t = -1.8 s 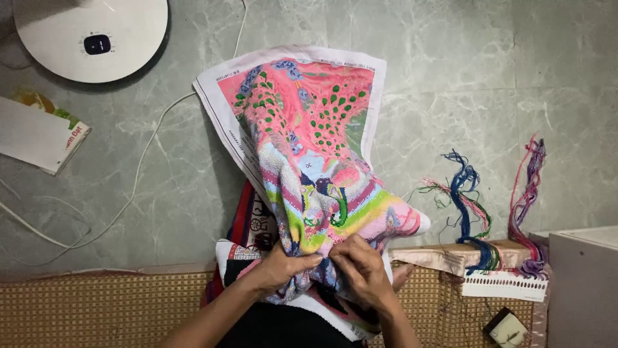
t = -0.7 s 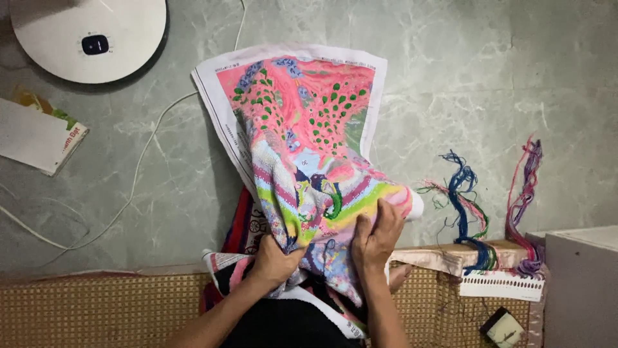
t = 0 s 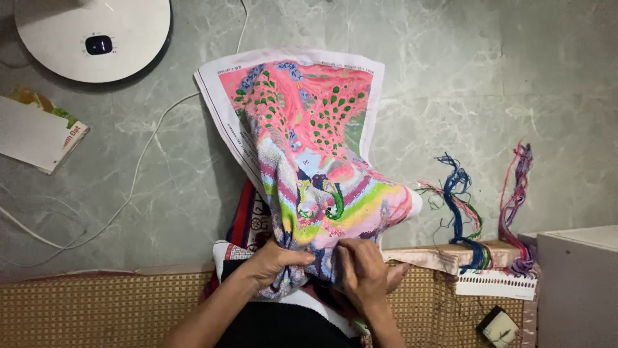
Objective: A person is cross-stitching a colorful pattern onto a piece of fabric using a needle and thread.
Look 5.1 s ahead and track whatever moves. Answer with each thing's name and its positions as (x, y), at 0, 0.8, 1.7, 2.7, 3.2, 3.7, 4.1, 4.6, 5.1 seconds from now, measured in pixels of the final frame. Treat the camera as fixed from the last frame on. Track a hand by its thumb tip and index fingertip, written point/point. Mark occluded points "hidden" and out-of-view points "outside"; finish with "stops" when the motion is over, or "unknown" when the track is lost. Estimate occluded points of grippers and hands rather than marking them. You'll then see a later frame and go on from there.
needle with dark thread: (334, 248) (325, 254) (403, 195) (322, 255) (319, 253) (320, 252) (319, 250) (322, 250) (324, 252)
left hand: (309, 262)/(315, 243) (312, 266)/(323, 238) (310, 267)/(319, 246) (313, 261)/(318, 229) (311, 258)/(315, 232) (311, 257)/(314, 237) (311, 255)/(309, 239) (312, 257)/(310, 240) (313, 258)/(319, 235)
right hand: (341, 251)/(341, 242) (330, 265)/(330, 250) (457, 204)/(453, 197) (330, 265)/(325, 252) (328, 265)/(323, 249) (330, 263)/(324, 248) (328, 256)/(322, 244) (330, 257)/(326, 246) (331, 259)/(324, 251)

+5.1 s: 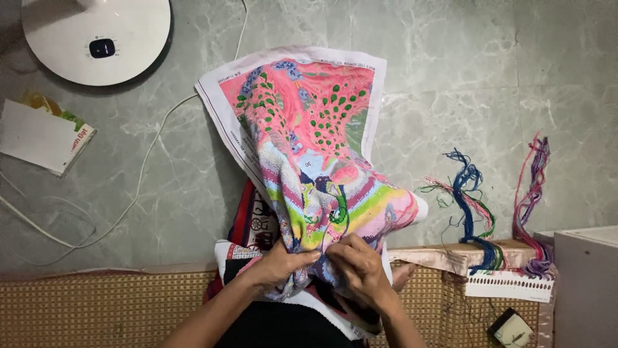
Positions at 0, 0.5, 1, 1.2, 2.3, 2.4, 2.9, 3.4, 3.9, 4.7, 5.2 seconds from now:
needle with dark thread: (325, 252) (326, 254) (329, 252) (328, 252) (319, 259) (318, 263) (339, 269) (357, 275) (326, 255) stops
right hand: (332, 259)/(326, 251) (331, 256)/(327, 250) (334, 253)/(332, 254) (333, 256)/(331, 248) (326, 266)/(322, 252) (320, 274)/(317, 265) unknown

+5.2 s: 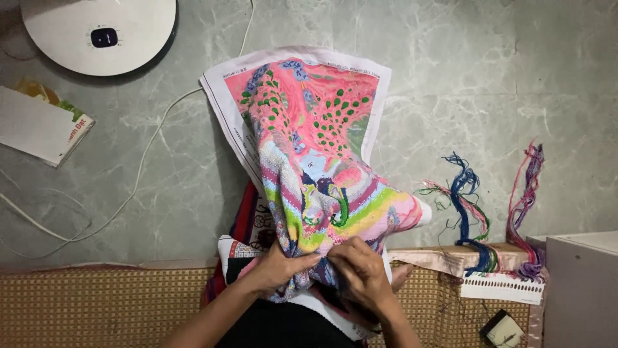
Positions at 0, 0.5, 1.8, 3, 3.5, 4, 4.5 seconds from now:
needle with dark thread: (326, 256) (328, 256) (397, 203) (324, 258) stops
right hand: (333, 263)/(329, 254) (334, 262)/(330, 254) (440, 210)/(442, 207) (334, 267)/(328, 256) (333, 265)/(329, 257) (330, 262)/(328, 256) (329, 262)/(331, 260)

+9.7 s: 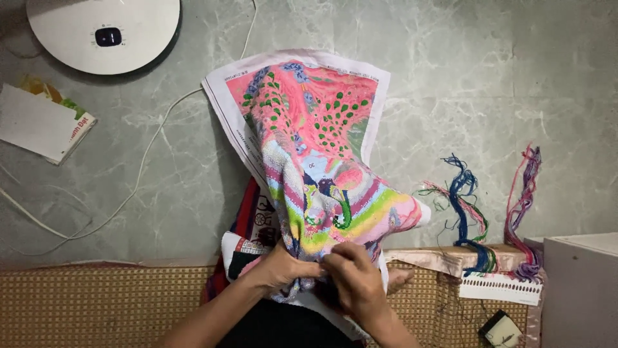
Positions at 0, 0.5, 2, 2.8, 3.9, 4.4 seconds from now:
needle with dark thread: (322, 261) (354, 236) (326, 256) (326, 252) (328, 255) (327, 258)
left hand: (321, 272)/(328, 238) (320, 272)/(330, 245) (316, 263)/(321, 236) stops
right hand: (327, 266)/(326, 257) (376, 218)/(375, 221) (336, 268)/(331, 254) (334, 260)/(330, 250) (331, 258)/(330, 255) (333, 263)/(331, 257)

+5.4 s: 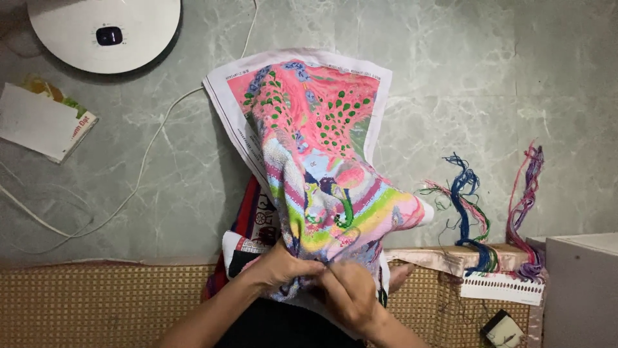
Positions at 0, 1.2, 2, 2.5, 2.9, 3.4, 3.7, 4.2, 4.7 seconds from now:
needle with dark thread: (324, 268) (331, 259) (328, 257) (330, 253) (332, 256) (329, 256) (332, 255) (315, 263) (368, 215)
right hand: (317, 281)/(322, 273) (336, 266)/(335, 256) (336, 270)/(331, 256) (337, 263)/(332, 249) (337, 262)/(334, 255) (335, 263)/(332, 256) (337, 265)/(335, 253) (317, 264)/(322, 260) (388, 223)/(390, 216)

